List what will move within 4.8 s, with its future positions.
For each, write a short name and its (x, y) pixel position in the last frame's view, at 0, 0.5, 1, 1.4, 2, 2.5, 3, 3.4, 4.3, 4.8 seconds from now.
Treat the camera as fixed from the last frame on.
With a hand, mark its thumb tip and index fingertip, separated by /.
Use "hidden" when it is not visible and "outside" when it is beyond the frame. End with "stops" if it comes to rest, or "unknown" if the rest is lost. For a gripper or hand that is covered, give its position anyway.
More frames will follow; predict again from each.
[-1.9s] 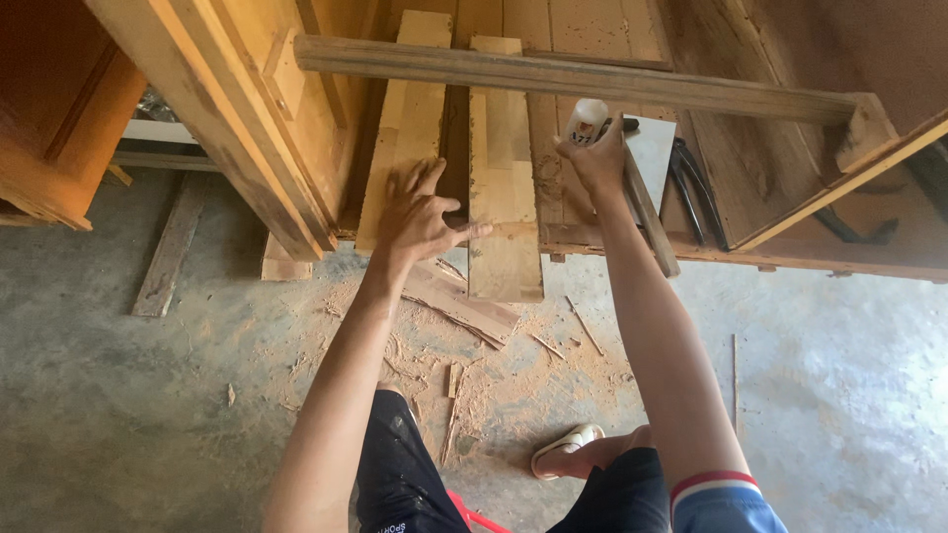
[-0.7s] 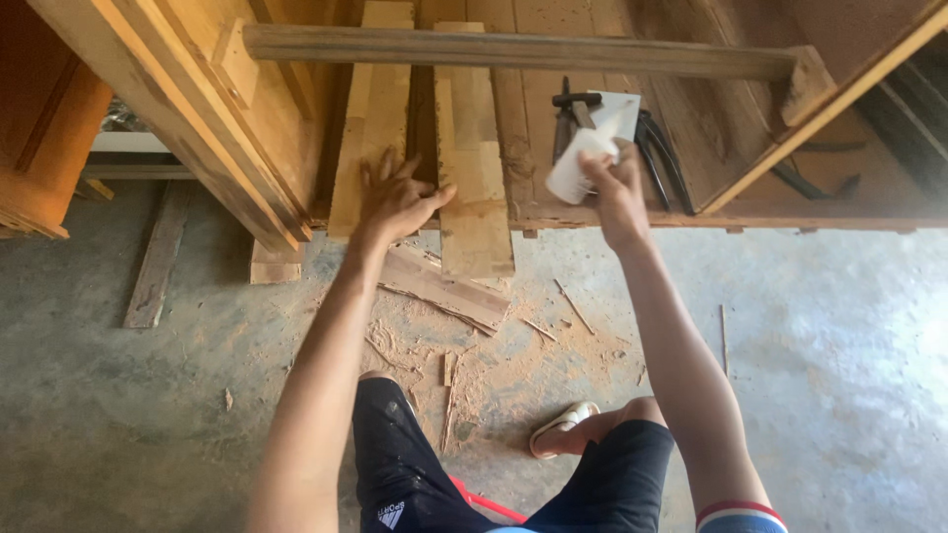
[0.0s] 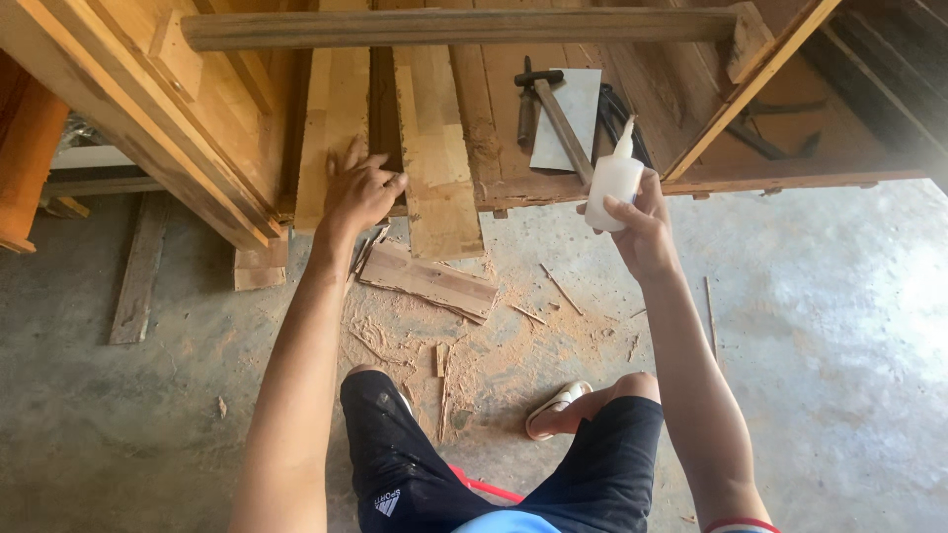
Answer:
white plastic glue bottle: (613, 188) (592, 168) (559, 147) (534, 162) (475, 178) (469, 177) (468, 175) (469, 174) (561, 111) (612, 112)
left hand: (409, 179)/(405, 180) (406, 172)/(400, 181) (415, 175)/(403, 180) (406, 167)/(400, 177) (379, 157)/(396, 157) (373, 154)/(391, 156) (376, 154)/(392, 156) (376, 154)/(393, 158) (376, 154)/(387, 156) (430, 251)/(428, 240)
right hand: (610, 196)/(622, 168) (615, 172)/(595, 151) (577, 160)/(569, 132) (544, 157)/(529, 142) (477, 163)/(486, 168) (467, 162)/(484, 169) (465, 159)/(481, 165) (461, 160)/(481, 165) (553, 115)/(566, 98) (584, 123)/(629, 97)

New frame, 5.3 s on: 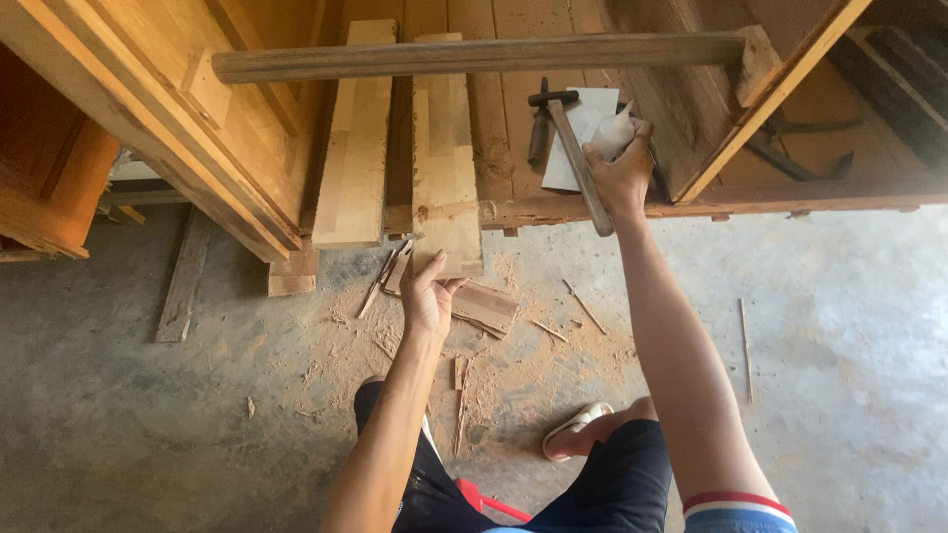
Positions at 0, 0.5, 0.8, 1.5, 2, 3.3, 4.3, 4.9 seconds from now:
wooden plank with one dark face: (444, 154) (442, 157) (421, 145) (460, 151) (451, 146) (446, 137) stops
left hand: (444, 254)/(430, 244) (447, 259)/(436, 259) (440, 246)/(419, 235) (472, 264)/(478, 240) (436, 263)/(451, 235) (508, 169)/(507, 162) (467, 201)/(461, 202) (469, 217)/(472, 194)

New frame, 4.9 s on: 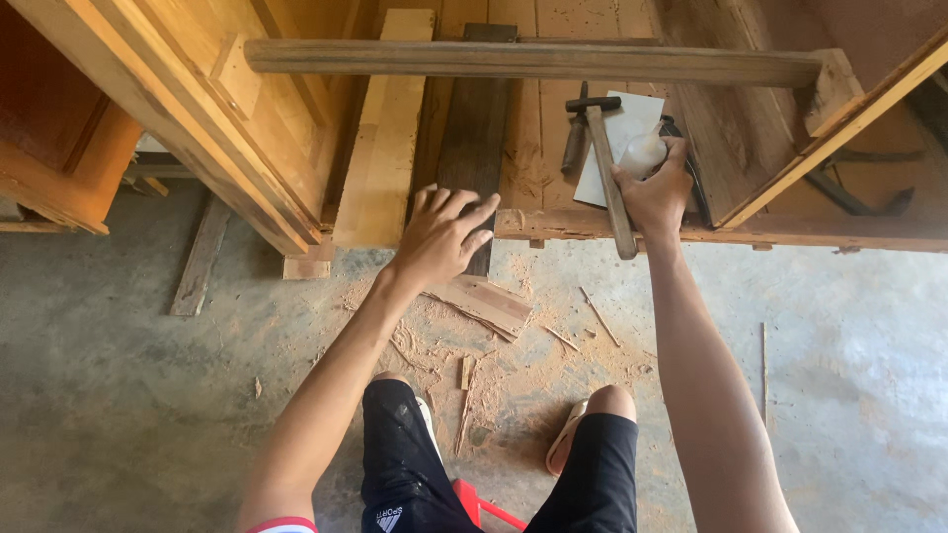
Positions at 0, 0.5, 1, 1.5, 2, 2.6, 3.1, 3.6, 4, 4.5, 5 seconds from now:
left hand: (490, 227)/(495, 203) (496, 235)/(482, 205) (488, 235)/(466, 204) (479, 229)/(458, 201) (457, 236)/(430, 198) (459, 238)/(431, 199) (468, 231)/(443, 185) (456, 240)/(437, 201) (512, 194)/(517, 181) (520, 188)/(531, 168) (437, 200)/(437, 200)

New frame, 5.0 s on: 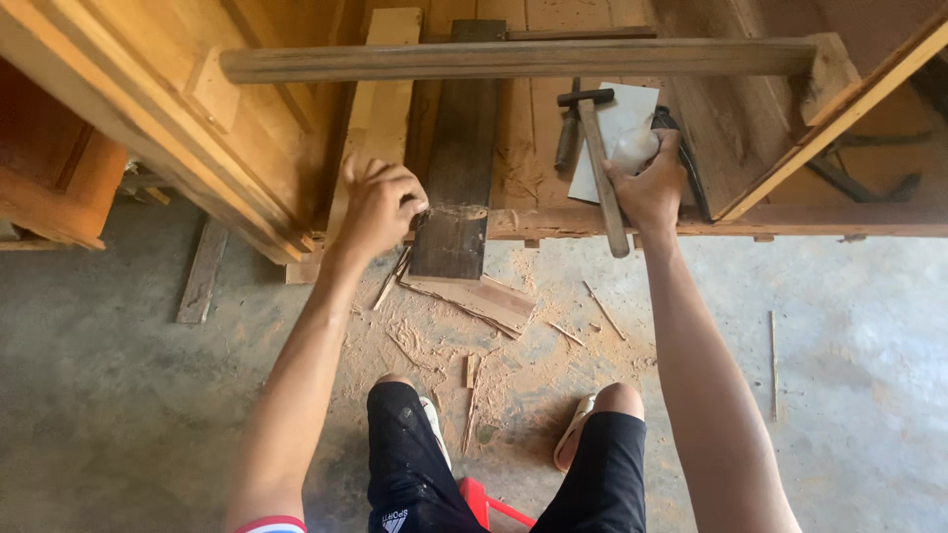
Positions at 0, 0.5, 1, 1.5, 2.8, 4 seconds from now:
left hand: (427, 204)/(426, 204) (415, 207)/(426, 202) (405, 228)/(431, 200) (402, 229)/(437, 194) (432, 234)/(417, 212) (491, 240)/(494, 215)

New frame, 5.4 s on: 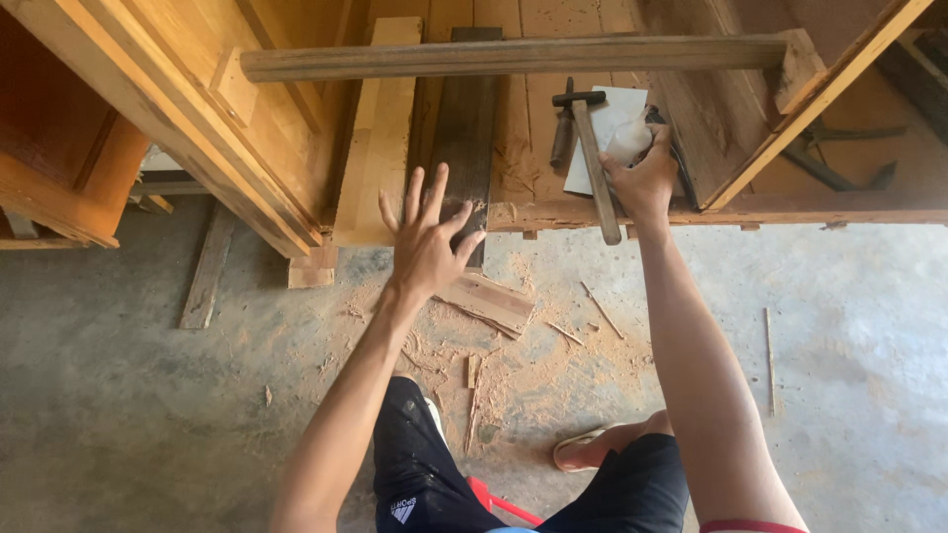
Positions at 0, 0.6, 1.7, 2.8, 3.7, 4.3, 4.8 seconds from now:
left hand: (483, 231)/(469, 211) (494, 229)/(467, 195) (532, 174)/(538, 164) (479, 200)/(477, 200) (484, 185)/(481, 188) (496, 199)/(471, 192) (481, 191)/(478, 190)

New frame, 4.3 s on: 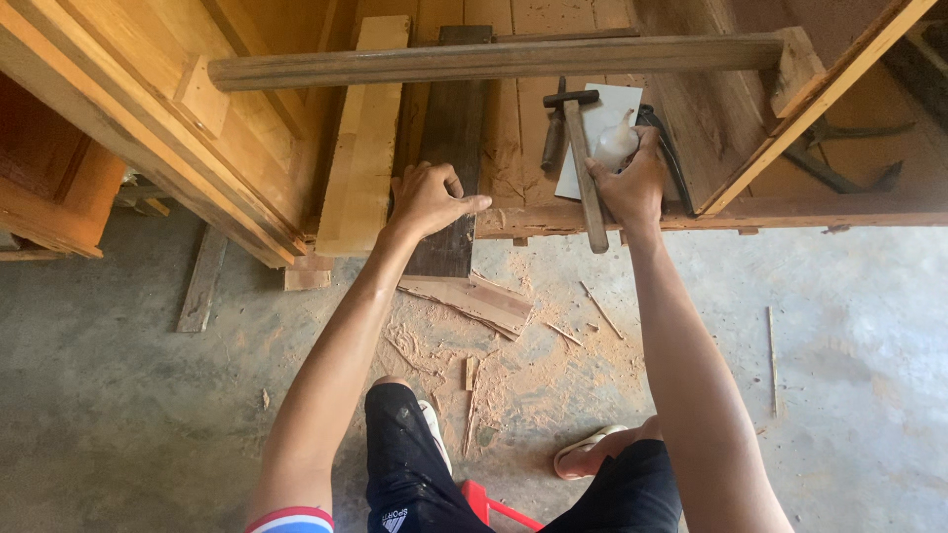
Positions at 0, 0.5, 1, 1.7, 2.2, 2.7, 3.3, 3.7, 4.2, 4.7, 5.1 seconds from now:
white plastic glue bottle: (615, 147) (615, 147) (619, 144) (619, 145) (617, 144) (616, 144) (617, 146) (633, 138) (571, 187) (565, 214) (561, 213)
left hand: (484, 205)/(459, 197) (470, 196)/(468, 195) (463, 231)/(473, 197) (481, 232)/(463, 209) (496, 255)/(473, 199) (502, 253)/(478, 204) (494, 250)/(480, 200) (499, 253)/(492, 231) (504, 256)/(476, 191) (498, 253)/(467, 199) (496, 263)/(463, 208)
right hand: (591, 160)/(631, 132) (591, 160)/(630, 132) (593, 160)/(634, 132) (591, 160)/(631, 133) (590, 160)/(631, 131) (590, 161)/(631, 130) (591, 162)/(632, 131) (607, 141)/(656, 121) (560, 181)/(595, 162) (560, 209)/(581, 184) (550, 226)/(573, 194)

